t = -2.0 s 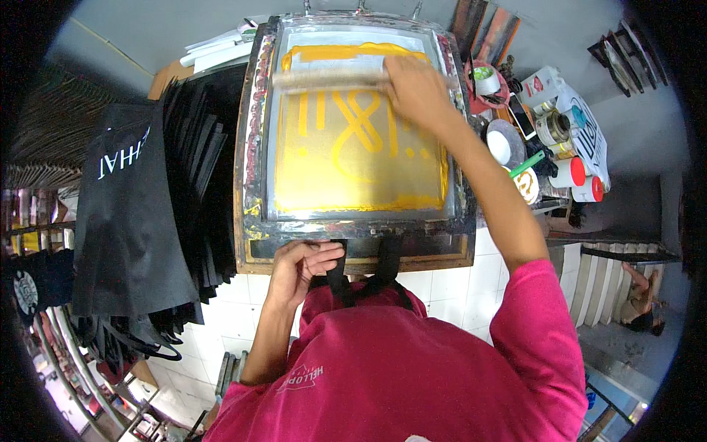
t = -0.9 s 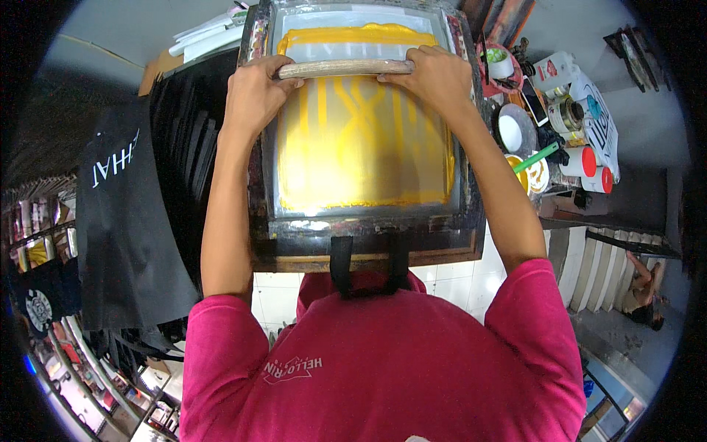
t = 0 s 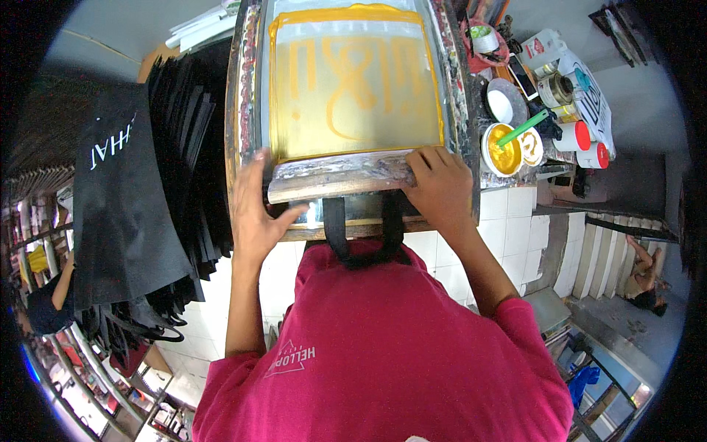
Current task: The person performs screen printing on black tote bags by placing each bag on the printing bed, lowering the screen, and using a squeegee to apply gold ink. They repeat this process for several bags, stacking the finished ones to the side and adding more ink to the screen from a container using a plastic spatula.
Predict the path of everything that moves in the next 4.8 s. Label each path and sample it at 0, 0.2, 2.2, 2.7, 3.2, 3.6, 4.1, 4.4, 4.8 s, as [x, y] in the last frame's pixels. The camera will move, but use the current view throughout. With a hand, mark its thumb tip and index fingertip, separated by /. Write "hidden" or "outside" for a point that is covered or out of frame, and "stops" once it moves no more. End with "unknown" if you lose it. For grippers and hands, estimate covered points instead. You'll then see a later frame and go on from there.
hinged screen printing frame: [353, 91] [355, 81] hidden hidden outside outside outside outside outside
black tote bag: hidden hidden [127, 222] [35, 267] [35, 267] hidden hidden hidden hidden
black tote bag: [124, 199] [124, 199] hidden [165, 169] [320, 134] [344, 114] [349, 108] [352, 104] [356, 97]
left hand: [297, 202]/[270, 160] [293, 202]/[231, 161] [61, 248]/[50, 241] [209, 149]/[204, 163] [413, 108]/[397, 107] [429, 64]/[400, 18] [437, 54]/[401, 9] unknown

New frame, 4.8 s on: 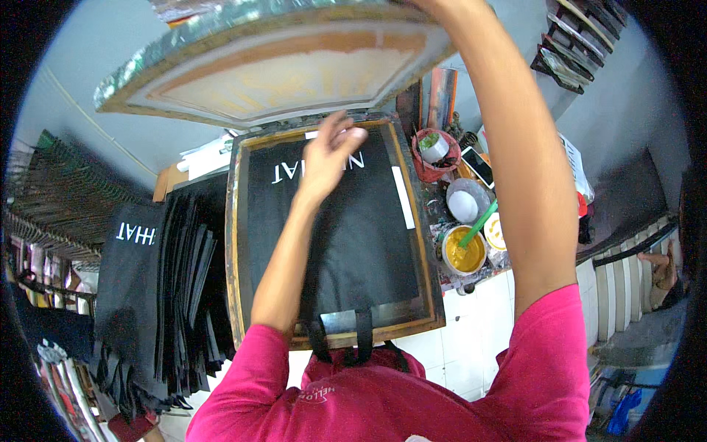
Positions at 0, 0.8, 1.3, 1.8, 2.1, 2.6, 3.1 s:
wooden squeegee: hidden [311, 269] [306, 210] [297, 136] [289, 143] [293, 169] [301, 241]
hinged screen printing frame: [282, 69] [313, 218] [316, 222] [311, 226] stops
left hand: [352, 140]/[333, 118] [297, 325]/[305, 323] [296, 333]/[307, 325] [272, 287]/[286, 285] [258, 155]/[252, 142] [263, 183]/[258, 174] [264, 255]/[260, 241]
right hand: outside [352, 278]/[353, 260] [334, 209]/[331, 199] [325, 142]/[326, 125] [315, 150]/[331, 131] [322, 176]/[340, 156] [333, 243]/[353, 225]

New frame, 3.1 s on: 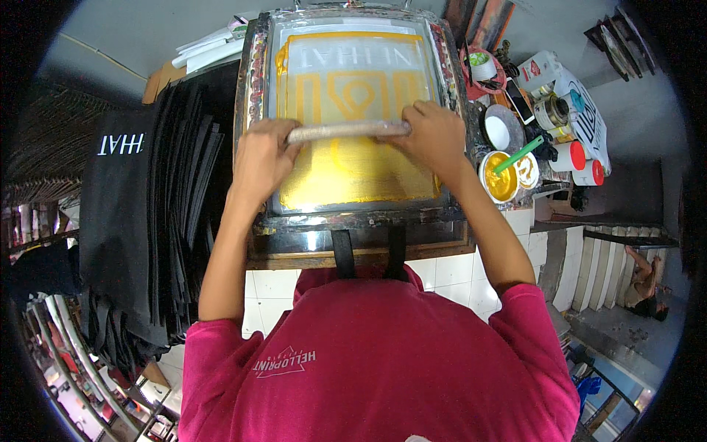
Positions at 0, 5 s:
black tote bag: [119, 210] [358, 138]
left hand: [299, 144]/[296, 126] [435, 88]/[400, 37]

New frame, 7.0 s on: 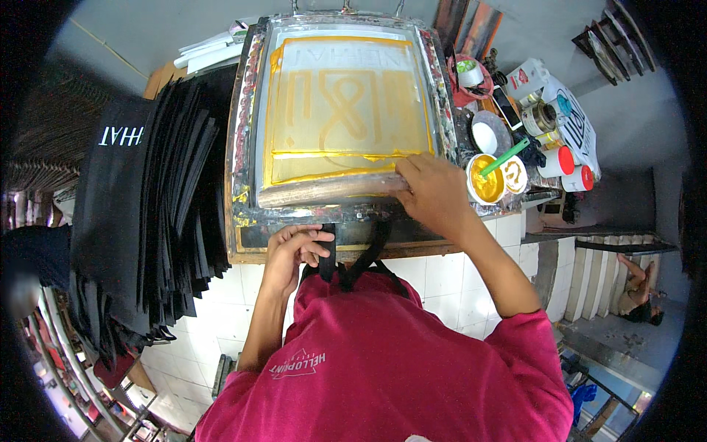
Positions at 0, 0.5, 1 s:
wooden squeegee: [342, 190] [333, 41] [330, 45]
left hand: [309, 234]/[318, 228] [302, 236]/[318, 231] [293, 67]/[282, 51]
right hand: [394, 189]/[405, 171] [368, 54]/[376, 30] [353, 59]/[379, 41]

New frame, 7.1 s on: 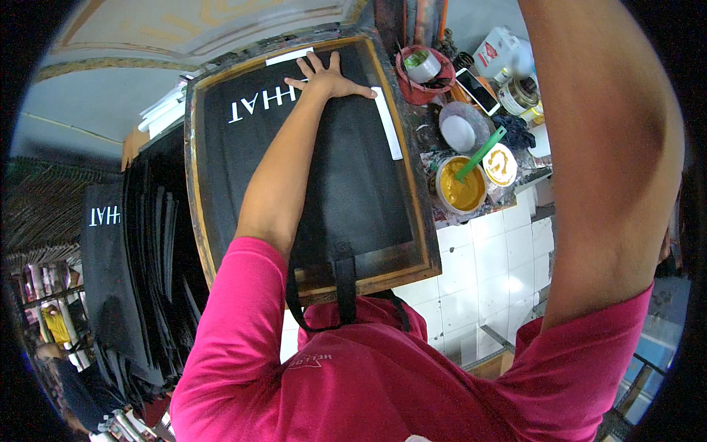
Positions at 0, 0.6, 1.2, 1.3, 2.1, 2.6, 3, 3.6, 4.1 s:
wooden squeegee: hidden hidden [281, 202] [283, 218] [258, 68] [257, 81] [270, 138] [293, 246] [281, 246]
hinged screen printing frame: hidden [186, 39] [288, 158] [286, 159] [294, 155] [290, 163] [290, 163] [290, 163] [277, 161]
left hand: [374, 100]/[333, 54] [272, 48]/[289, 34] [281, 274]/[290, 274] [280, 277]/[290, 277] [272, 284]/[289, 276] [222, 103]/[211, 87] [236, 159]/[225, 146] [252, 269]/[243, 253] [248, 286]/[171, 263]

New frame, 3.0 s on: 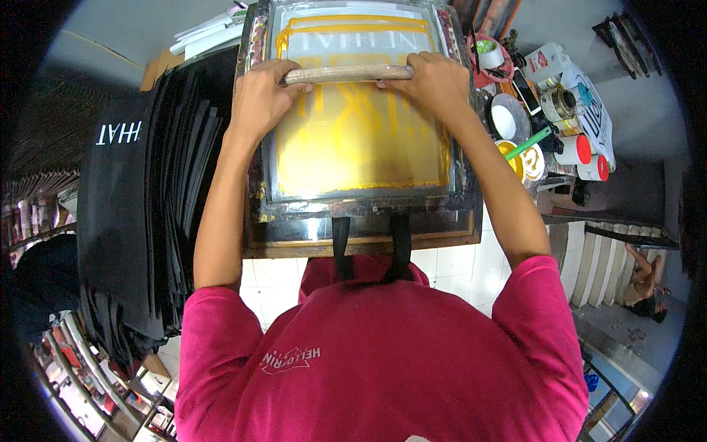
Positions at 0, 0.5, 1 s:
wooden squeegee: [348, 74] [354, 187] [359, 180]
hinged screen printing frame: [360, 108] [360, 108] [365, 95]
left hand: [308, 85]/[296, 69] [301, 206]/[297, 185] [296, 224]/[216, 180]
right hand: [384, 87]/[416, 70] [401, 191]/[422, 178] [434, 181]/[446, 166]

